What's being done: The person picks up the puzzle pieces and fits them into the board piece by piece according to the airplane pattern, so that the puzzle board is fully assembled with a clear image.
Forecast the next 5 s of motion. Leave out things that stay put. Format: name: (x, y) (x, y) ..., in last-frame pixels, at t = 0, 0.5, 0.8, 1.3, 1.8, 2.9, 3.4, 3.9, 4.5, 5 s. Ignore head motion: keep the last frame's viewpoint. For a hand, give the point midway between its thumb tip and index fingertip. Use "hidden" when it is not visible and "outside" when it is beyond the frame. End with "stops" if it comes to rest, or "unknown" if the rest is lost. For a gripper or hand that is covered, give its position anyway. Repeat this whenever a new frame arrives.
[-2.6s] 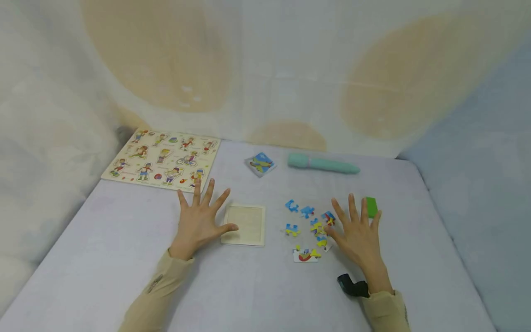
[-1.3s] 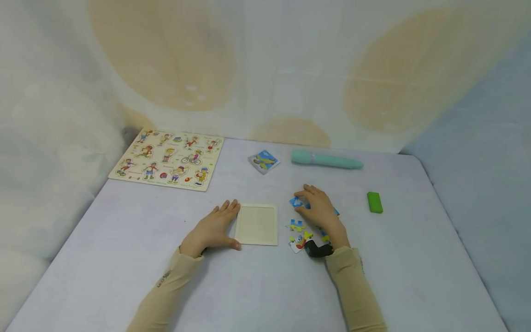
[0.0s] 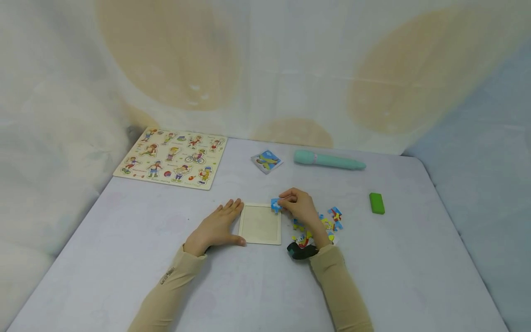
blue sky corner puzzle piece: (276, 205) (256, 212) (252, 212) stops
blue sky edge puzzle piece: (314, 214) (314, 214) (314, 214) (314, 214) hidden (312, 212) (311, 205) (286, 198) (262, 207) (260, 207)
right hand: (280, 200) (260, 206) (256, 205) (254, 202) (295, 196) (314, 213) (313, 203) (290, 196) (270, 203) (267, 205)

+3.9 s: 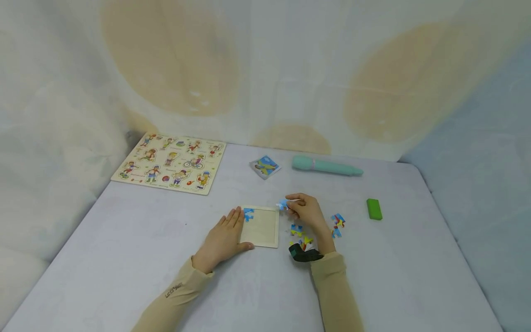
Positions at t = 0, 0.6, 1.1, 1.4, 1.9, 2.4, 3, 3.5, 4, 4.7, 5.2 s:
blue sky edge puzzle piece: (284, 204) (260, 213) stops
red airplane tail puzzle piece: (339, 220) (339, 220) (339, 220) (339, 220) (339, 220) (339, 220) (339, 220) (339, 220) (340, 220) (344, 217) (336, 206)
right hand: (288, 202) (267, 209) (265, 210) (265, 211) (263, 209) (269, 206) (317, 196) (344, 204) (343, 214) (341, 217) (334, 204)

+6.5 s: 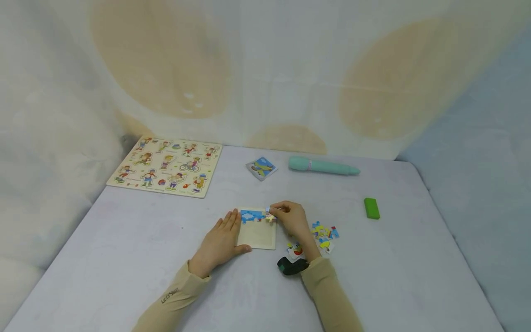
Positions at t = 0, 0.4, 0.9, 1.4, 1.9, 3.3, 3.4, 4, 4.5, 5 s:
right hand: (272, 208) (269, 211) (269, 212) (272, 207) (281, 201) (300, 226) (299, 226) (297, 233) (300, 226) (298, 220)

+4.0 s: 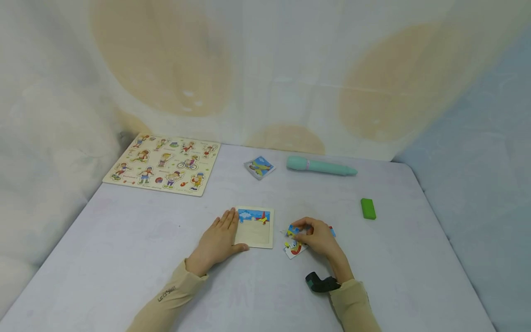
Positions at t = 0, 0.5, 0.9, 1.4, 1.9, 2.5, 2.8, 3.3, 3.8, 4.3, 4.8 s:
blue and yellow edge puzzle piece: (293, 231) (292, 226) (290, 220) (270, 220) (257, 223) (246, 226) stops
right hand: (295, 232) (297, 225) (295, 220) (278, 220) (264, 221) (251, 223) (246, 223) (246, 220) (247, 220) (269, 209) (312, 212)

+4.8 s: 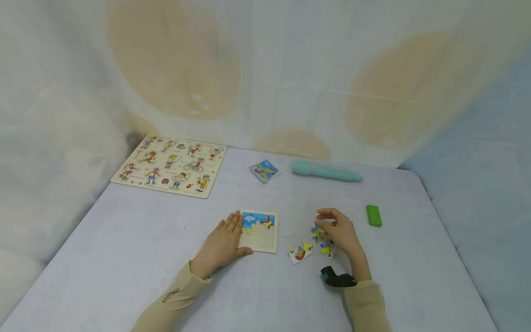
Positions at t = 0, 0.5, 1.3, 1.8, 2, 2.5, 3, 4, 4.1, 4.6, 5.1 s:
yellow airplane body puzzle piece: (317, 233) (317, 233) (320, 227) (301, 217) (291, 213) (269, 220) (259, 230) stops
right hand: (317, 217) (319, 228) (319, 225) (304, 216) (295, 212) (274, 216) (263, 223) (263, 222) (269, 219) (309, 215) (332, 226)

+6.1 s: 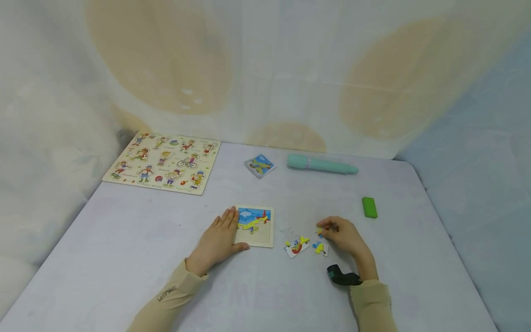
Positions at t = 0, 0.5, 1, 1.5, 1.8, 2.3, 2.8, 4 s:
blue, yellow and red puzzle piece: (322, 231) (320, 227) (323, 226) (314, 213) (291, 214) (270, 224) (266, 225) (265, 226)
right hand: (322, 230) (320, 224) (323, 226) (318, 209) (296, 210) (276, 219) (271, 222) (274, 218)

